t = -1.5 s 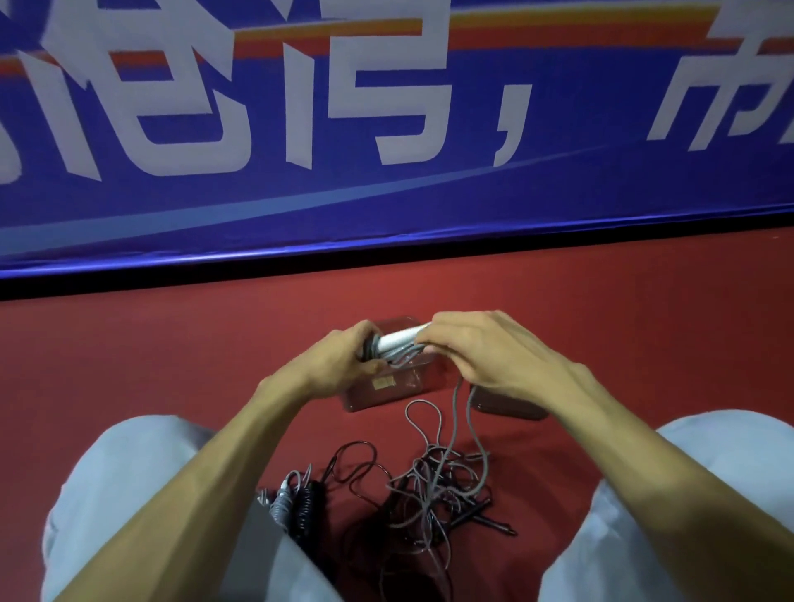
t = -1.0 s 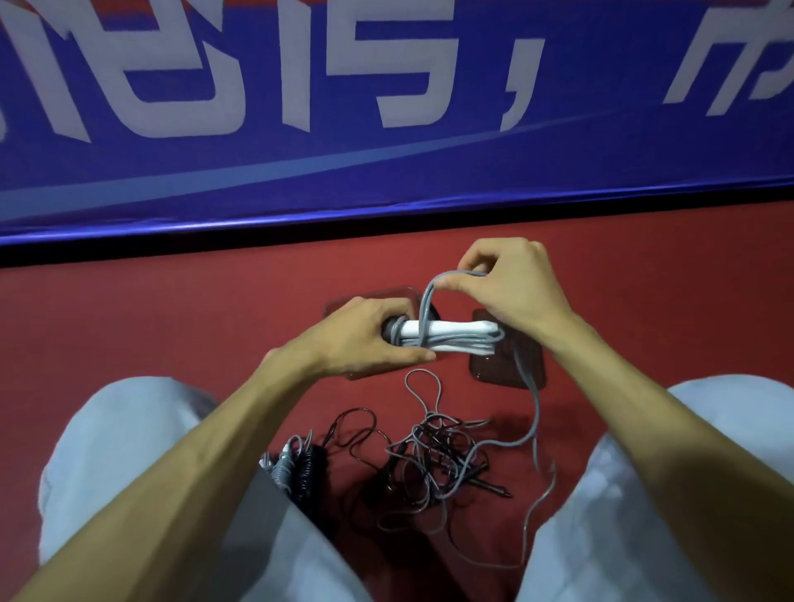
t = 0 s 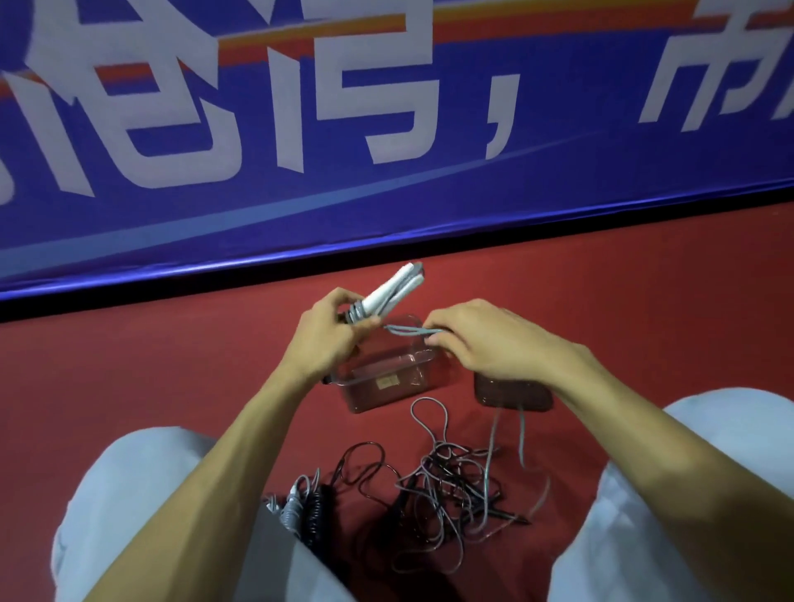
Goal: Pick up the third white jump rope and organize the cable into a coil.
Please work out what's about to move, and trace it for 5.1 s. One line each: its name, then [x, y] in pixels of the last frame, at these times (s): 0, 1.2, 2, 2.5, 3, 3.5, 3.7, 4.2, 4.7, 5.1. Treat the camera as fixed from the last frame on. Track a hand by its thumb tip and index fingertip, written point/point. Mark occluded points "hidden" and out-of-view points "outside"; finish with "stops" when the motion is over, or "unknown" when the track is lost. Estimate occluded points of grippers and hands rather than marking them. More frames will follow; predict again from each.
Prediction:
white-handled jump rope with gray cord: [378, 304] [402, 294] [397, 336] [429, 352] [381, 289] [389, 308] [400, 328] [428, 361] [405, 315] [379, 307]
left hand: [381, 320]/[368, 310] [394, 297]/[408, 261] [395, 354]/[396, 330] [444, 366]/[409, 357] [381, 285]/[378, 243] [399, 317]/[388, 313] [404, 344]/[390, 331] [446, 382]/[431, 363] [401, 305]/[421, 290] [381, 290]/[391, 292]
right hand: [426, 337]/[430, 345] [431, 302]/[423, 304] [444, 335]/[401, 333] [436, 317]/[446, 290] [421, 306]/[411, 303] [442, 357]/[439, 358] [445, 342]/[425, 345] [429, 323]/[446, 312] [438, 292]/[435, 313] [434, 350]/[443, 352]

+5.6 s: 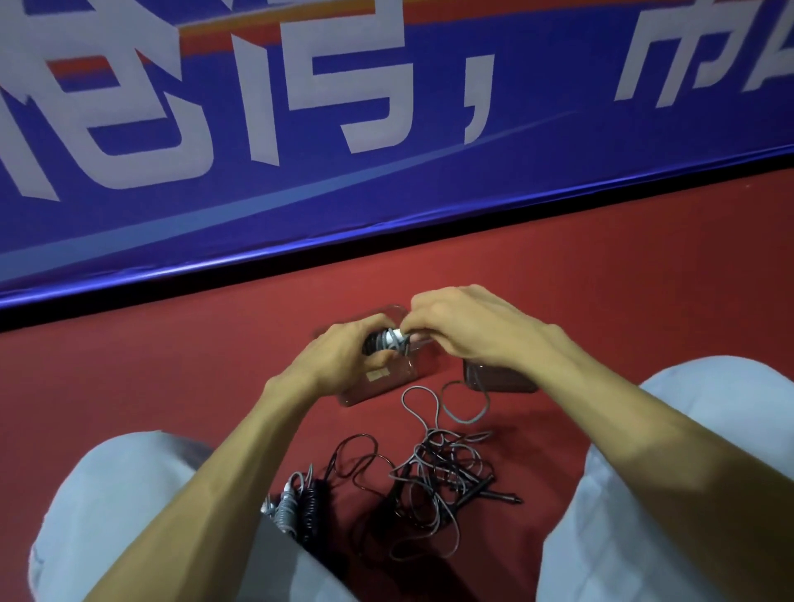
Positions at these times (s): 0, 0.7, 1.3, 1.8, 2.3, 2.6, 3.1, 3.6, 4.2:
white-handled jump rope with gray cord: [390, 340] [399, 317] [345, 300] [396, 357] [398, 329] [386, 318] [352, 306] [392, 354] [388, 316]
left hand: [394, 353]/[396, 336] [405, 331]/[415, 325] [350, 286]/[355, 283] [406, 372]/[407, 350] [421, 337]/[425, 324] [394, 302]/[410, 277] [366, 288]/[366, 274] [399, 369]/[410, 347] [407, 307]/[413, 292]
right hand: [414, 330]/[396, 330] [418, 304]/[412, 299] [409, 323]/[418, 331] [399, 328]/[395, 327] [415, 291]/[424, 302] [420, 289]/[419, 309] [415, 329]/[442, 343] [398, 320]/[401, 333] [426, 286]/[441, 320]

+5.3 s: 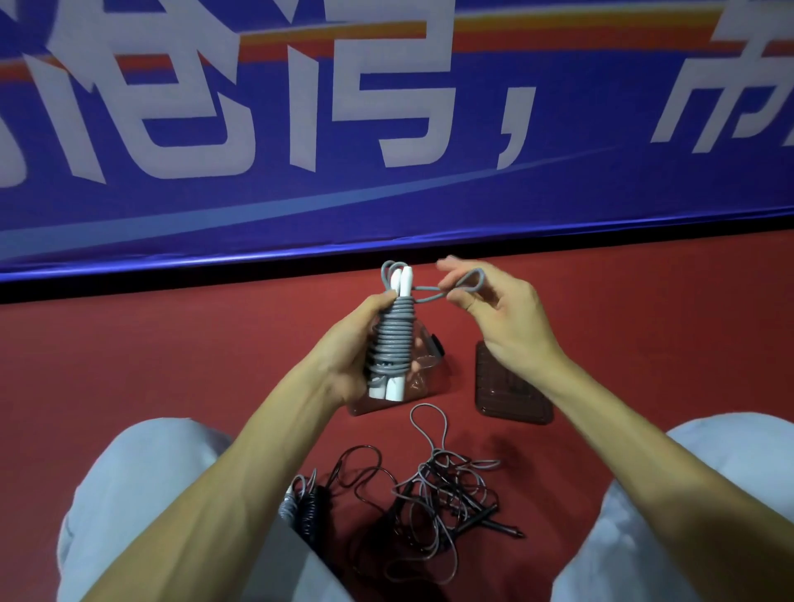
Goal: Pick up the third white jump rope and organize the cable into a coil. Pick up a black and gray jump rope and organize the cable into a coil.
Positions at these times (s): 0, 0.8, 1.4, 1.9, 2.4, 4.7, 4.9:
white-handled jump rope with gray cord: [393, 333] [412, 352] [408, 357] [419, 345] [414, 358] [271, 516] [271, 516]
black-handled jump rope with gray cord: [433, 493] [433, 493] [433, 493] [433, 493] [433, 493] [437, 522] [445, 525]
left hand: [404, 295]/[418, 322] [426, 317]/[432, 306] [426, 308]/[432, 333] [425, 330]/[433, 329] [416, 349]/[418, 342] unknown
right hand: [444, 296]/[439, 287] [464, 301]/[450, 259] [432, 304]/[440, 311] [445, 332]/[421, 316] [461, 326]/[449, 327] [444, 474]/[439, 477] [454, 475]/[454, 480]

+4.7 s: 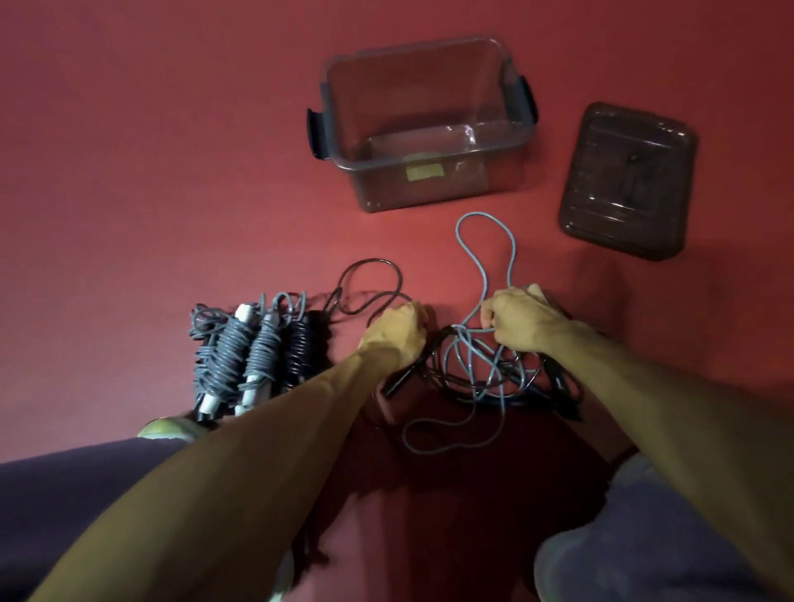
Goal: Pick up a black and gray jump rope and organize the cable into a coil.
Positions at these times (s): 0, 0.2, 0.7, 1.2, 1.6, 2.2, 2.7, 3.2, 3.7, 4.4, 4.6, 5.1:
black-handled jump rope with gray cord: [465, 354] [476, 357] [467, 340] [542, 154] hidden hidden hidden hidden hidden hidden hidden hidden
right hand: [494, 321]/[485, 319] [508, 322]/[505, 326] [484, 303]/[491, 325] [580, 80]/[564, 151] unknown

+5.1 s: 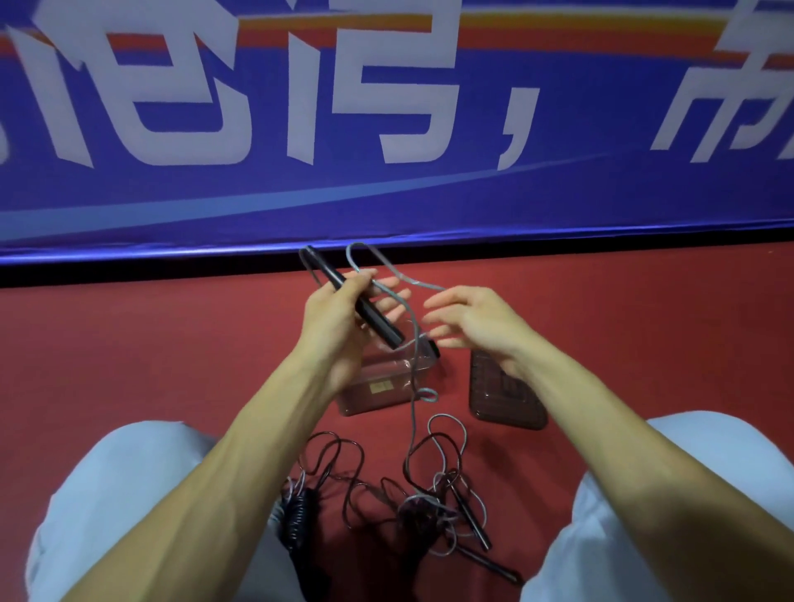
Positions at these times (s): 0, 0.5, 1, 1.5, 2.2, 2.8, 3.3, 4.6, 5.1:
black-handled jump rope with gray cord: [362, 304] [329, 288] [403, 330] [385, 311] [342, 301] [409, 337] [380, 305] [418, 350] [381, 311]
left hand: [374, 273]/[381, 274] [312, 250]/[329, 251] [424, 335]/[434, 332] [396, 281]/[411, 282] [341, 270]/[348, 269] [436, 331]/[442, 337] [391, 269]/[399, 278] [444, 360]/[455, 360] [401, 276]/[409, 274]
right hand: [437, 320]/[423, 309] [409, 350]/[404, 350] [466, 258]/[457, 250] [478, 259]/[458, 272] [411, 340]/[408, 345] [485, 266]/[486, 263] [452, 300]/[437, 294] [498, 258]/[500, 249] [468, 279]/[459, 277]

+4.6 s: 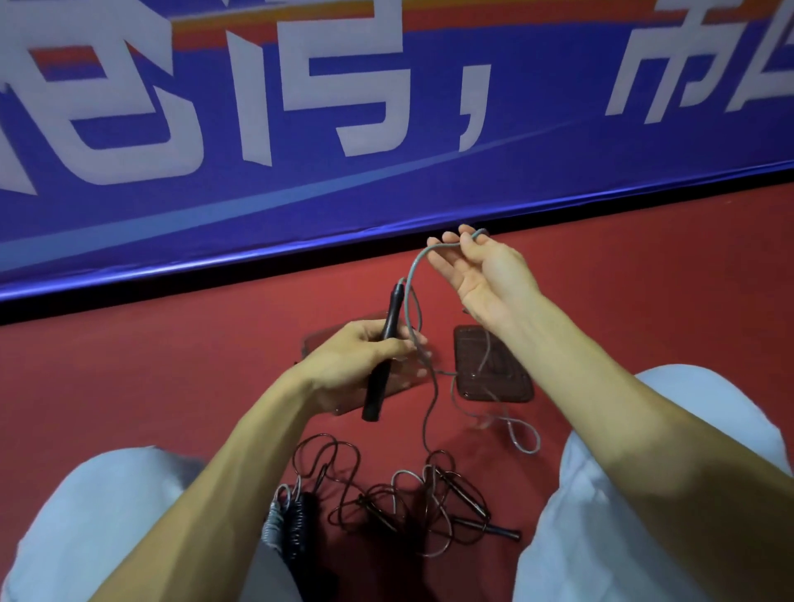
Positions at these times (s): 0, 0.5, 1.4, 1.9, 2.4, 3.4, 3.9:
black-handled jump rope with gray cord: [388, 341] [345, 307] [352, 319] [368, 321] [315, 305] [396, 345] [367, 322]
left hand: [415, 348]/[427, 347] [360, 270]/[368, 267] [375, 317]/[385, 309] [398, 307]/[404, 305] [321, 262]/[326, 259] [416, 349]/[418, 355] [398, 308]/[403, 307]
right hand: [457, 240]/[457, 231] [431, 264]/[422, 263] [419, 261]/[411, 253] [439, 252]/[432, 247] [393, 356]/[383, 355] [452, 245]/[448, 237] [441, 252]/[435, 253]

